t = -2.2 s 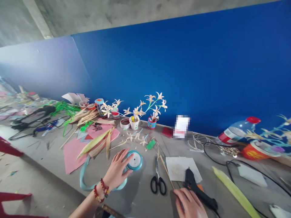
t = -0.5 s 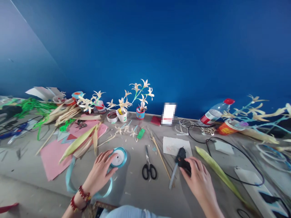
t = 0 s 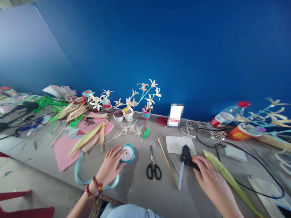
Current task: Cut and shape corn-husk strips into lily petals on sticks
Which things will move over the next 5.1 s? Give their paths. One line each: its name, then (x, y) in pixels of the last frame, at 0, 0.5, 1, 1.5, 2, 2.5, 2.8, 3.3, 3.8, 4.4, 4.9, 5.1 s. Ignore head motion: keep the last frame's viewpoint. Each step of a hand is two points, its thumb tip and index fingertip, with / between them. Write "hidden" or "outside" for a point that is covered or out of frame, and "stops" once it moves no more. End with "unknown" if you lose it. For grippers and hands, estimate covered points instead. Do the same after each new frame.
black-handled scissors: (153, 165) (153, 165) (154, 164) (147, 161) (157, 165) stops
light blue ribbon spool: (127, 154) (125, 152) (124, 152) (124, 152) (124, 152) (112, 150) (118, 151) stops
long wooden stick: (167, 162) (167, 162) (167, 157) (160, 171) (164, 159) (169, 165) stops
short thin wire: hidden hidden hidden hidden hidden hidden hidden hidden hidden (158, 134) (163, 110) (165, 120)
left hand: (122, 160)/(127, 151) (121, 161)/(124, 155) (153, 183)/(160, 170) (146, 176)/(152, 167) (161, 182)/(163, 166) (129, 157)/(133, 151) (156, 189)/(160, 169) (150, 163)/(150, 150) (152, 158)/(152, 145) (153, 153)/(156, 144) (159, 146)/(161, 137) (160, 143)/(162, 140)
right hand: (195, 166)/(191, 161) (171, 174)/(164, 172) (167, 178)/(165, 184) (165, 180)/(161, 175) (169, 172)/(167, 170) (176, 161)/(174, 162) (168, 137)/(167, 140) (152, 139)/(149, 140) (161, 133)/(162, 130) (160, 132)/(161, 129) (165, 123)/(165, 125) (165, 132)/(165, 135)

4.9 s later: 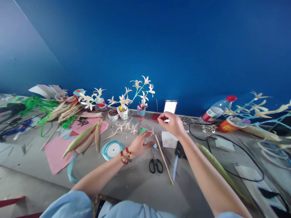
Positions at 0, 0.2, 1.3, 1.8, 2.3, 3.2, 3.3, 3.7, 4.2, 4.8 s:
black-handled scissors: (155, 160) (155, 160) (152, 155) (154, 154) (153, 147) (150, 145) (150, 145) (152, 146) (149, 164) (148, 168)
short thin wire: (157, 107) (159, 116) (161, 148) (164, 147) (164, 147) (151, 154) hidden hidden hidden (157, 144)
left hand: (154, 142)/(156, 134) (155, 139)/(157, 136) (148, 163)/(153, 154) (155, 165)/(158, 153) (154, 157)/(159, 151) (144, 154)/(144, 158) (143, 153)/(143, 158) (141, 152)/(140, 157) (140, 153)/(141, 157) (134, 121)/(134, 123)
right hand: (160, 119)/(159, 121) (159, 128)/(159, 131) (166, 148)/(165, 150) (170, 146)/(166, 147) (171, 145)/(168, 147) (157, 150)/(156, 152) (154, 152)/(155, 153) (157, 152)/(159, 155) (157, 171)/(159, 174) (162, 147)/(162, 152)

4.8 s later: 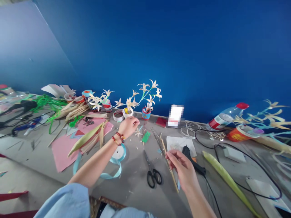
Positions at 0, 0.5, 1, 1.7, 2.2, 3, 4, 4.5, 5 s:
black-handled scissors: (151, 171) (151, 171) (151, 171) (151, 171) (151, 171) (151, 171) (155, 169) (160, 170) (159, 169)
corn-husk lily with blue stem: (139, 132) (141, 135) (144, 138) (153, 164) (153, 165) (154, 169) (139, 160) (141, 165) (141, 166)
right hand: (167, 153)/(167, 158) (167, 156)/(166, 161) (172, 154)/(172, 159) (169, 152)/(169, 157) (169, 153)/(168, 158) (168, 154)/(167, 159) (160, 174)/(162, 176) (162, 178)/(161, 179) (159, 177)/(161, 177)

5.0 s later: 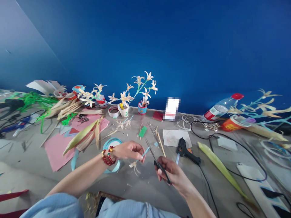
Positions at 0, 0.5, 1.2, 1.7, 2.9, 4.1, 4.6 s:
black-handled scissors: (156, 162) (159, 161) (155, 162) (154, 164) (149, 166) (166, 153) (177, 150)
corn-husk lily with blue stem: (137, 161) (134, 134) (131, 133) stops
left hand: (142, 158)/(140, 161) (137, 133)/(135, 135) (151, 152)/(150, 156) (149, 153)/(149, 158) (145, 158)/(146, 163) (148, 147)/(146, 147) (159, 155)/(154, 155)
right hand: (156, 170)/(158, 169) (159, 166)/(164, 169) (153, 167)/(160, 171) (153, 169)/(159, 172) (144, 168)/(152, 175) (161, 153)/(163, 163) (163, 149)/(165, 148)

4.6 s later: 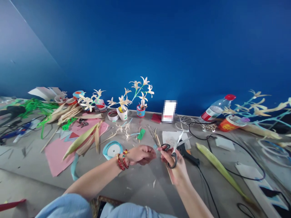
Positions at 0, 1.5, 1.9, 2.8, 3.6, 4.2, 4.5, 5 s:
black-handled scissors: (174, 151) (168, 149) (168, 149) (169, 151) (159, 167) (157, 170) (152, 173) (151, 173)
left hand: (158, 156)/(153, 157) (155, 152)/(159, 160) (155, 152)/(160, 161) (156, 157)/(157, 162) (152, 158)/(155, 164) (151, 162)/(152, 165) (149, 167)/(147, 169) (147, 169)/(146, 170)
right hand: (161, 151)/(164, 150) (156, 150)/(159, 150) (156, 150)/(159, 149) (158, 150)/(161, 151) (153, 171)/(163, 175) (151, 170)/(160, 177) (147, 174)/(153, 186) (146, 175)/(151, 187)

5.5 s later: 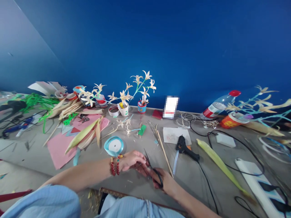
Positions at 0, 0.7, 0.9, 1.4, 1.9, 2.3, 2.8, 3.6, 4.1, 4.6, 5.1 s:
black-handled scissors: (151, 168) (151, 168) (151, 168) (151, 169) (152, 170) (152, 170) (151, 170) (171, 139) (154, 137) (162, 133) (164, 137)
left hand: (148, 163)/(147, 165) (147, 164)/(148, 165) (147, 165)/(147, 166) (146, 165)/(145, 166) (146, 165)/(145, 168) (145, 167)/(145, 168) (145, 167)/(144, 168) (144, 149)/(141, 151) (146, 149)/(144, 153) (147, 147)/(145, 151) (154, 143)/(153, 148)
right hand: (147, 168)/(152, 181) (147, 168)/(151, 181) (146, 168)/(152, 181) (145, 169)/(153, 182) (146, 173)/(153, 182) (145, 172)/(152, 181) (145, 171)/(153, 182) (164, 146)/(168, 145) (159, 142)/(158, 136) (157, 138)/(160, 137) (154, 141)/(157, 140)

